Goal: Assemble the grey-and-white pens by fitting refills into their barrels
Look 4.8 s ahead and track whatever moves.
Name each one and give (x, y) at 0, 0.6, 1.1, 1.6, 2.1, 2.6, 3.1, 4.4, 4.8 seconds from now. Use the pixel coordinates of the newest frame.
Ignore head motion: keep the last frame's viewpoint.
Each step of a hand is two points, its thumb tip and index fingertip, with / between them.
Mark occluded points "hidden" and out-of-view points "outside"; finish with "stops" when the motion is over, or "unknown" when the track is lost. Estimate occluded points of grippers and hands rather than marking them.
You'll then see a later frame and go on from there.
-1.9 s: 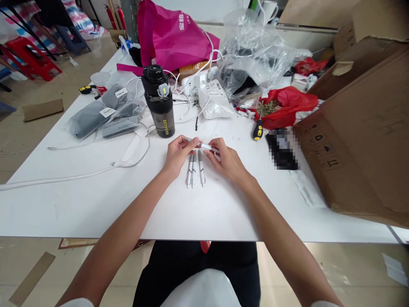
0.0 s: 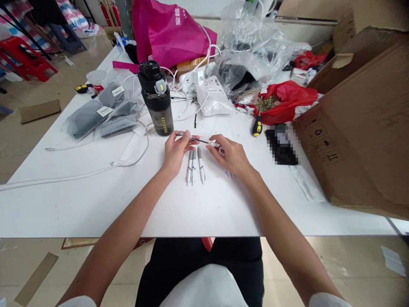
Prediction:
grey-and-white pen: (201, 141) (203, 145) (204, 147) (204, 146) (204, 146) (205, 147) (206, 147) (215, 144) (224, 139)
left hand: (192, 130)/(187, 137) (205, 142)/(201, 141) (204, 149)/(206, 145) (200, 147)/(205, 146) (201, 147)/(204, 145) (202, 147)/(204, 146) (202, 147)/(205, 146) (213, 152)/(208, 152) (210, 151)/(211, 155)
right hand: (208, 147)/(209, 143) (207, 148)/(207, 148) (208, 149)/(206, 148) (209, 149)/(206, 147) (209, 149)/(206, 147) (208, 149)/(207, 147) (209, 147)/(209, 150) (221, 133)/(226, 139) (234, 126)/(238, 135)

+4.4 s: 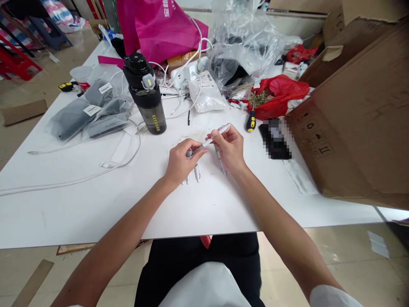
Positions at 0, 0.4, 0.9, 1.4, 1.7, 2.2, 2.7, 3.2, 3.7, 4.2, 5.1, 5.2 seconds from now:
grey-and-white pen: (208, 142) (217, 137) (235, 138) (251, 137) (252, 133) (245, 152) (234, 159) (230, 158) (226, 160) (225, 159) (228, 167) (228, 167)
grey-and-white pen: (183, 181) (183, 181) (183, 181) (183, 181) (183, 181) (183, 181) (183, 181) (183, 181) (183, 181) (173, 176) (210, 128) (217, 123)
left hand: (207, 150)/(201, 150) (204, 149)/(205, 152) (201, 145)/(198, 145) (191, 139)/(190, 142) (192, 148)/(189, 144) (190, 146)/(187, 145) (187, 146)/(186, 148) (186, 146)/(187, 148) (186, 152)/(184, 151) (192, 154)/(190, 152) (191, 136)/(191, 130) (186, 134)/(186, 132)
right hand: (214, 129)/(220, 136) (226, 122)/(232, 132) (249, 108)/(244, 128) (275, 110)/(260, 132) (282, 106)/(259, 129) (238, 149)/(234, 143) (229, 166)/(225, 156) (230, 165)/(227, 159) (223, 174)/(223, 165) (223, 174)/(223, 166) (214, 133)/(216, 135) (215, 128)/(217, 130)

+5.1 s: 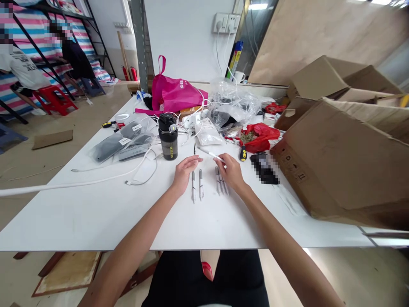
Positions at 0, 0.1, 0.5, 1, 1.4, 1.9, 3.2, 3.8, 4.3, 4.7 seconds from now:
grey-and-white pen: (213, 156) (218, 154) (209, 161) (207, 165) (207, 165) (207, 165) (206, 165) (204, 162) stops
left hand: (199, 161)/(199, 157) (196, 159)/(195, 158) (197, 158)/(197, 154) (195, 157)/(195, 158) (198, 158)/(195, 157) (200, 160)/(198, 158) (201, 160)/(194, 165) (192, 155)/(187, 160) (189, 153)/(185, 159) (187, 152)/(183, 159)
right hand: (215, 160)/(217, 162) (216, 157)/(218, 159) (212, 166)/(212, 168) (207, 170)/(209, 175) (207, 170)/(209, 175) (208, 169)/(210, 175) (209, 169)/(208, 168) (211, 167)/(208, 166) (213, 165)/(210, 167) (214, 165)/(211, 166)

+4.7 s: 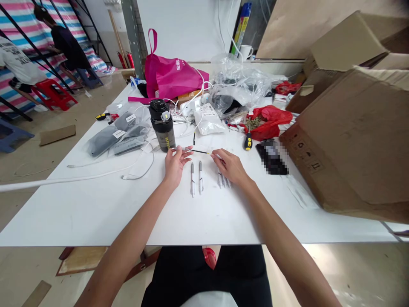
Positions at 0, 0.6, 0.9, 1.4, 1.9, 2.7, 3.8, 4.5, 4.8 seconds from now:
grey-and-white pen: (200, 152) (201, 154) (202, 157) (203, 159) (204, 161) (203, 160) (201, 159) stops
left hand: (183, 143)/(179, 150) (186, 145)/(183, 151) (200, 153)/(194, 155) (205, 159)/(200, 158) (207, 162)/(202, 159) (207, 162)/(203, 160) (206, 160)/(202, 158) (203, 157)/(200, 156) (201, 156)/(199, 155)
right hand: (213, 157)/(211, 157) (211, 158)/(209, 159) (209, 161)/(206, 161) (206, 163)/(203, 162) (206, 164)/(204, 162) (206, 164)/(205, 163) (206, 162)/(205, 162) (207, 162)/(207, 162) (207, 161)/(208, 162)

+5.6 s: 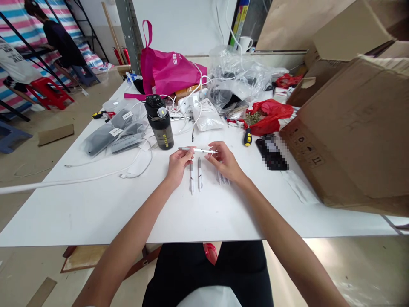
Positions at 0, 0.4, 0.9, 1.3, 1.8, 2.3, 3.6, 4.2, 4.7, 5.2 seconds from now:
grey-and-white pen: (199, 150) (198, 151) (198, 151) (221, 144) (251, 151) (254, 151) (229, 148) (229, 165) stops
grey-and-white pen: (192, 177) (192, 177) (192, 177) (192, 177) (192, 177) (192, 177) (187, 164) (186, 162) (188, 163) (193, 163)
left hand: (195, 149)/(196, 148) (195, 149)/(195, 148) (194, 149)/(195, 148) (198, 151)/(201, 152) (195, 149)/(195, 152) (196, 150)/(196, 153) (189, 149)/(190, 144) (184, 150)/(183, 141) (184, 150)/(184, 143) (185, 149)/(184, 145)
right hand: (206, 155)/(209, 152) (207, 155)/(209, 154) (207, 155)/(209, 157) (234, 133)/(233, 140) (267, 129)/(258, 144) (276, 132)/(264, 149) (225, 145)/(230, 151) (227, 159)/(231, 164) stops

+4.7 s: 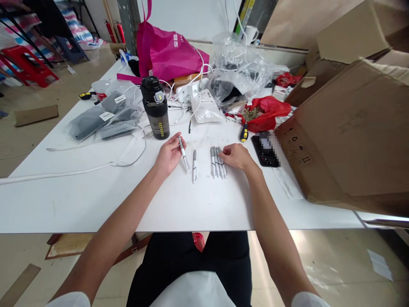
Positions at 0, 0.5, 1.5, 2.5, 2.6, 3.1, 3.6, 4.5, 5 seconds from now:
grey-and-white pen: (222, 160) (222, 161) (220, 162) (222, 174) stops
grey-and-white pen: (183, 153) (188, 154) (188, 155) (202, 143) (211, 139) (200, 148) stops
left hand: (180, 140)/(180, 134) (181, 140)/(180, 135) (183, 141)/(182, 136) (183, 136)/(186, 134) (181, 136)/(186, 135) (197, 144)/(197, 140) (197, 144)/(189, 139) (197, 144)/(193, 137) (189, 136)/(183, 145)
right hand: (221, 154)/(226, 159) (221, 155)/(225, 160) (219, 154)/(222, 158) (202, 149)/(201, 150) (209, 144)/(208, 143) (200, 152)/(199, 154) (201, 151)/(202, 156) (200, 152)/(203, 157) (203, 150)/(203, 149)

